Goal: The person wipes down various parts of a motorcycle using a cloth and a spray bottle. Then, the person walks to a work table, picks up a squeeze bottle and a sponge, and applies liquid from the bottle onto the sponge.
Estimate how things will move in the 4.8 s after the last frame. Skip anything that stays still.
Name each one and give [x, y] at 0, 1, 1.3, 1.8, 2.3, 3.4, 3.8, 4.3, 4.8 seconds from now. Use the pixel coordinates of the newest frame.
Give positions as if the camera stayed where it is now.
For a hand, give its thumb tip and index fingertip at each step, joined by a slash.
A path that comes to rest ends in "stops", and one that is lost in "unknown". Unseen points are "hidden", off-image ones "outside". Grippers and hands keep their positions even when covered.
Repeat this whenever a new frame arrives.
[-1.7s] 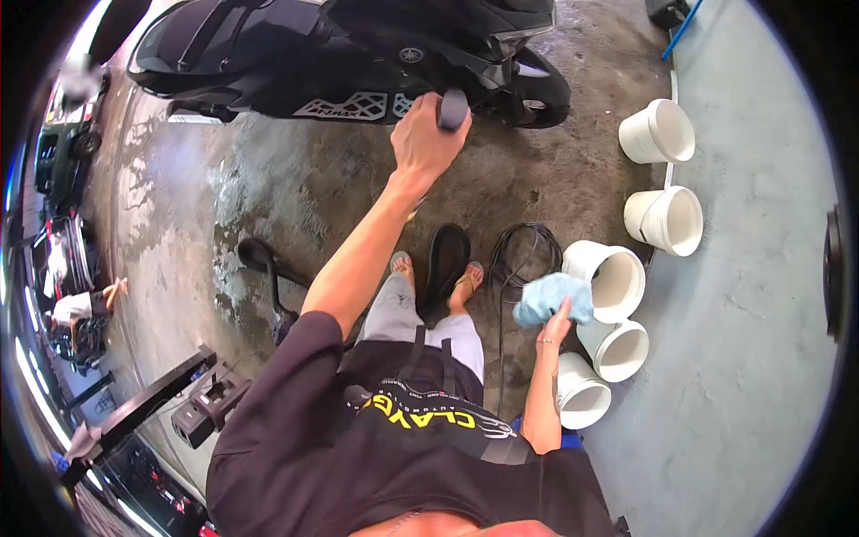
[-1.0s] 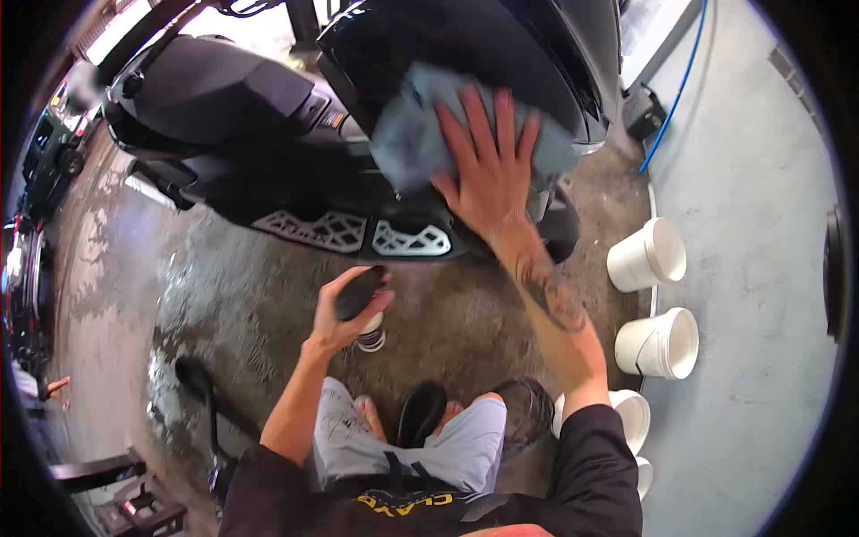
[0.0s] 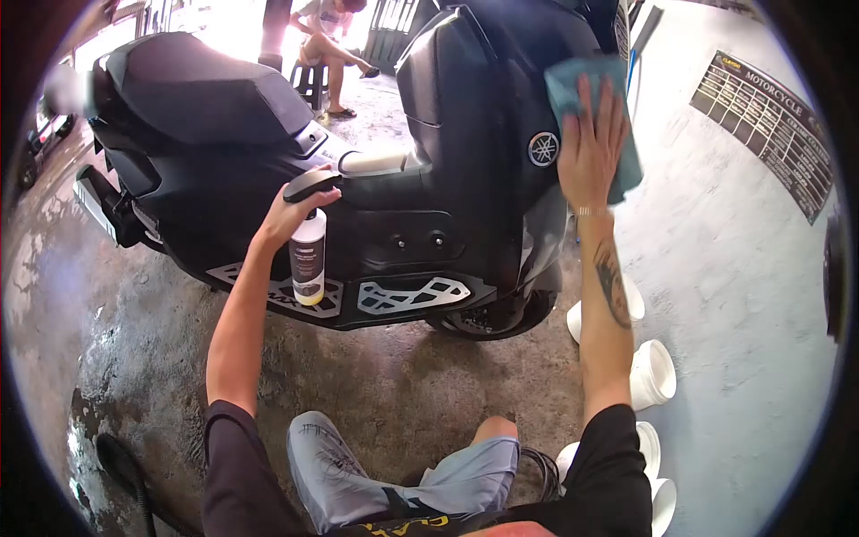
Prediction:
blue microfiber cloth: [595, 124] [605, 82] [616, 168] [612, 156] [565, 127] [558, 248] [573, 206] [549, 261] [506, 279]
spray bottle with black trigger: [309, 248] [400, 105] [406, 115] [408, 122] [404, 130] [411, 122] [378, 111] [401, 128] [389, 123]
left hand: [333, 194]/[334, 174] [421, 44]/[436, 2] [432, 12]/[447, 7] [432, 1]/[454, 19] outside outside/[464, 6] outside outside outside
right hand: [566, 114]/[579, 80] [571, 57]/[591, 27] [606, 169]/[622, 149] [582, 166]/[607, 136] [528, 151]/[540, 103] [527, 262]/[540, 233] [540, 228]/[562, 193] [514, 273]/[531, 243] [479, 299]/[474, 284]

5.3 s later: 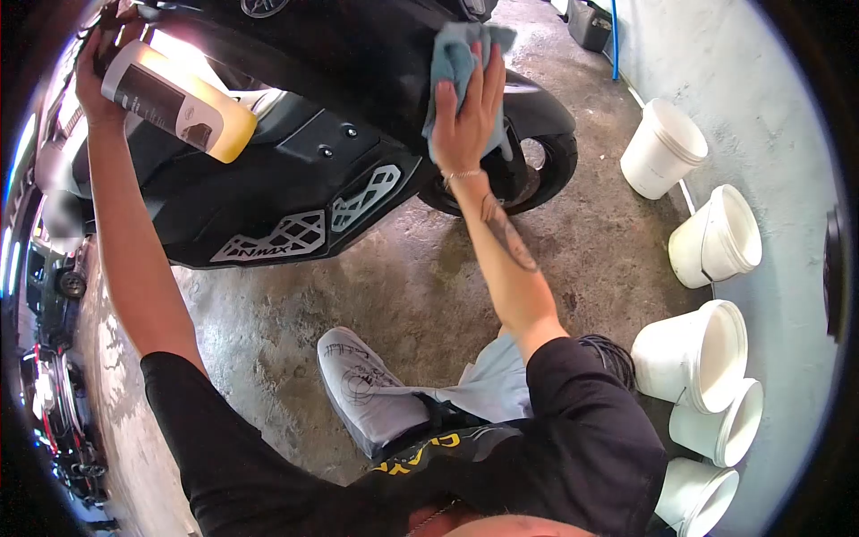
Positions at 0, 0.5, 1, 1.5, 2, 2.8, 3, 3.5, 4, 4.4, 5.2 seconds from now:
blue microfiber cloth: [463, 78] [475, 69] outside outside hidden outside outside outside outside [356, 12] [450, 91]
spray bottle with black trigger: [172, 97] [175, 97] [172, 99] [177, 97] [179, 96] [169, 101] [164, 106] [156, 113] [175, 99] stops
right hand: [431, 85]/[464, 45] [460, 64]/[489, 38] outside outside unknown

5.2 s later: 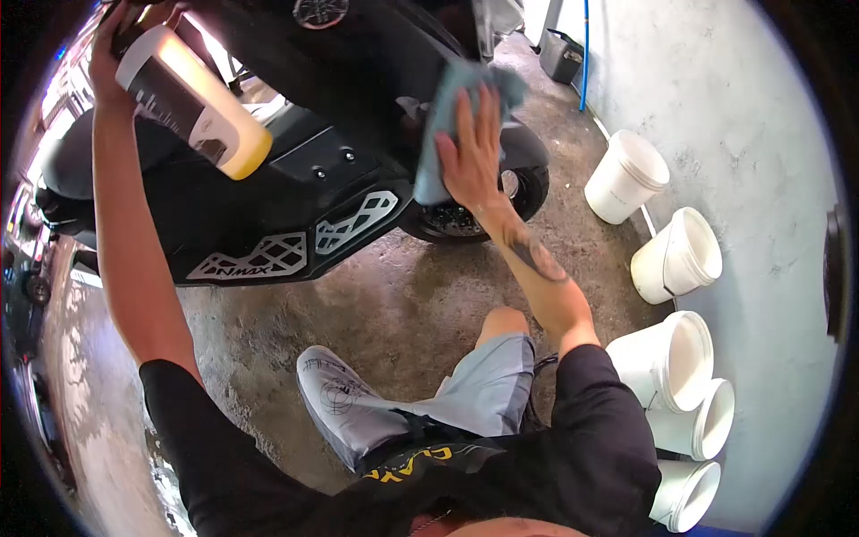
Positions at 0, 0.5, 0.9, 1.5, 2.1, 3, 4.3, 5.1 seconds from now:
blue microfiber cloth: [459, 128] [470, 103] [438, 184] [448, 168] outside outside outside [499, 30]
spray bottle with black trigger: [188, 97] [180, 103] [191, 100] [212, 115] [194, 90] [191, 89] [182, 100] [187, 89]
right hand: [427, 137]/[452, 91] [470, 89]/[486, 65] [425, 181]/[459, 151] [415, 187]/[398, 171] unknown

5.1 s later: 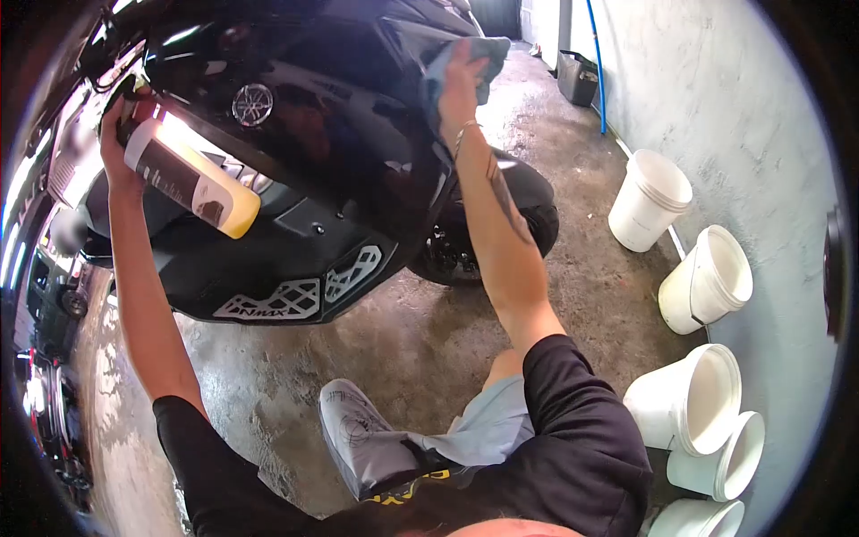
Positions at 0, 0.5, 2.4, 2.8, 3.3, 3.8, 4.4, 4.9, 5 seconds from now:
blue microfiber cloth: [463, 70] [421, 169] [335, 161] [421, 180] [414, 274] [457, 337] [458, 239] [461, 220] [464, 233]
spray bottle with black trigger: [185, 168] [193, 168] [200, 224] [204, 321] [301, 372] [354, 391] [345, 416] [344, 404] [345, 403]
left hand: [118, 104]/[142, 88] [121, 101]/[146, 83] [86, 179]/[111, 141] [117, 275]/[141, 251] [244, 356]/[265, 340] [361, 392]/[364, 372] [356, 423]/[359, 406] [355, 412]/[356, 401] [355, 410]/[356, 398]
right hand: [445, 47]/[473, 46] [387, 175]/[428, 126] [330, 202]/[307, 169] [391, 181]/[415, 136] [431, 271]/[434, 258] [463, 315]/[460, 313] [435, 246]/[438, 232] [428, 223]/[448, 198] [443, 238]/[469, 215]

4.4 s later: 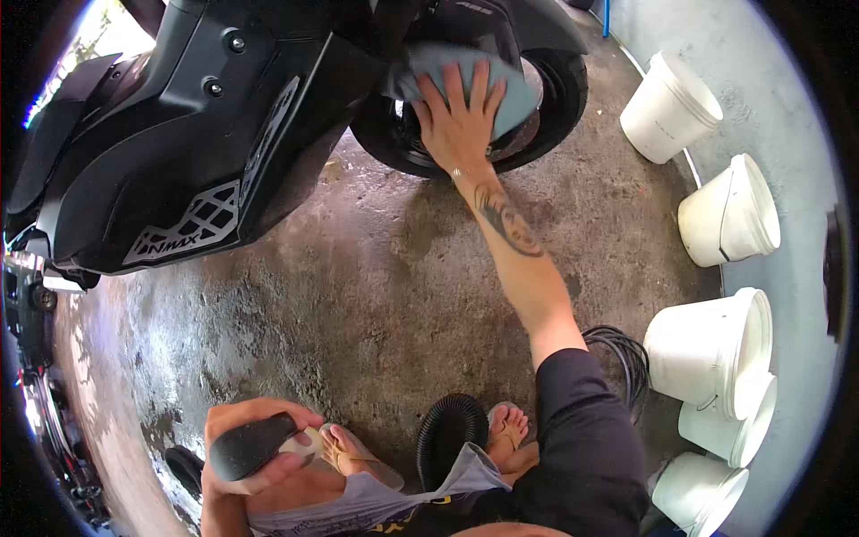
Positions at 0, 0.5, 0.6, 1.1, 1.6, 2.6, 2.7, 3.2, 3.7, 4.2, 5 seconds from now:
blue microfiber cloth: [463, 89] [480, 46] [479, 74] [495, 48] [501, 96] [485, 41] [480, 43] [503, 148] [487, 247] [428, 153] [352, 139]
spray bottle with black trigger: [275, 447] [273, 416] [272, 415] [282, 446] [283, 467] [284, 469] [276, 458] [273, 468] [313, 258] [268, 344] [255, 444]
left hand: [300, 459]/[299, 421] [294, 433]/[295, 400] [292, 429]/[292, 395] [302, 463]/[304, 428] [307, 483]/[307, 442] [316, 482]/[318, 449] [311, 473]/[313, 439] [310, 467]/[307, 439] [350, 228]/[315, 212] [283, 321]/[261, 313] [245, 422]/[241, 417]
right hand: [421, 101]/[428, 74] [414, 50]/[458, 4] [439, 82]/[488, 44] [400, 33]/outside [444, 97]/[521, 67] [440, 50]/[484, 6] [423, 43]/outside [499, 140]/[528, 125] [548, 221]/[505, 200] [385, 152]/[378, 138] [335, 124]/[349, 98]

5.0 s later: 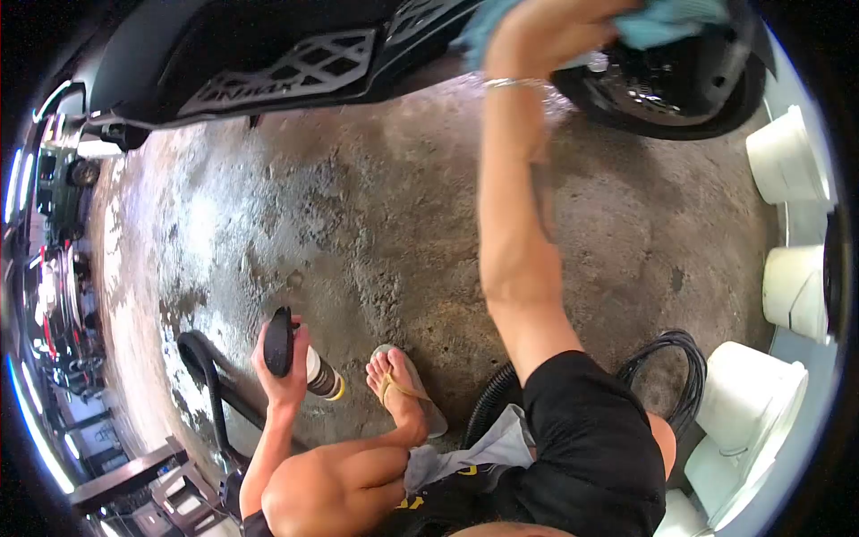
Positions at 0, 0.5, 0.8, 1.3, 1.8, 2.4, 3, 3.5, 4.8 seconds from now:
blue microfiber cloth: [604, 24] [385, 107] [477, 74] [313, 124] [320, 125] [637, 2] [583, 29] [432, 92] [539, 171]
spray bottle with black trigger: [306, 362] [327, 341] [319, 348] [312, 345] [299, 344] [348, 335] [354, 321] [320, 320] [459, 386]
left hand: [300, 332]/[296, 324] [319, 309]/[317, 304] [311, 318]/[309, 309] [315, 323]/[310, 311] [300, 317]/[295, 308] [345, 302]/[343, 293] [360, 296]/[358, 284] [327, 295]/[324, 285] [479, 383]/[490, 342]
right hand: outside [420, 98]/[403, 83] [518, 55]/[498, 27] [317, 62]/[316, 31] [354, 83]/[321, 70] outside [538, 19]/[572, 12] [411, 78]/[429, 71] [548, 161]/[530, 139]

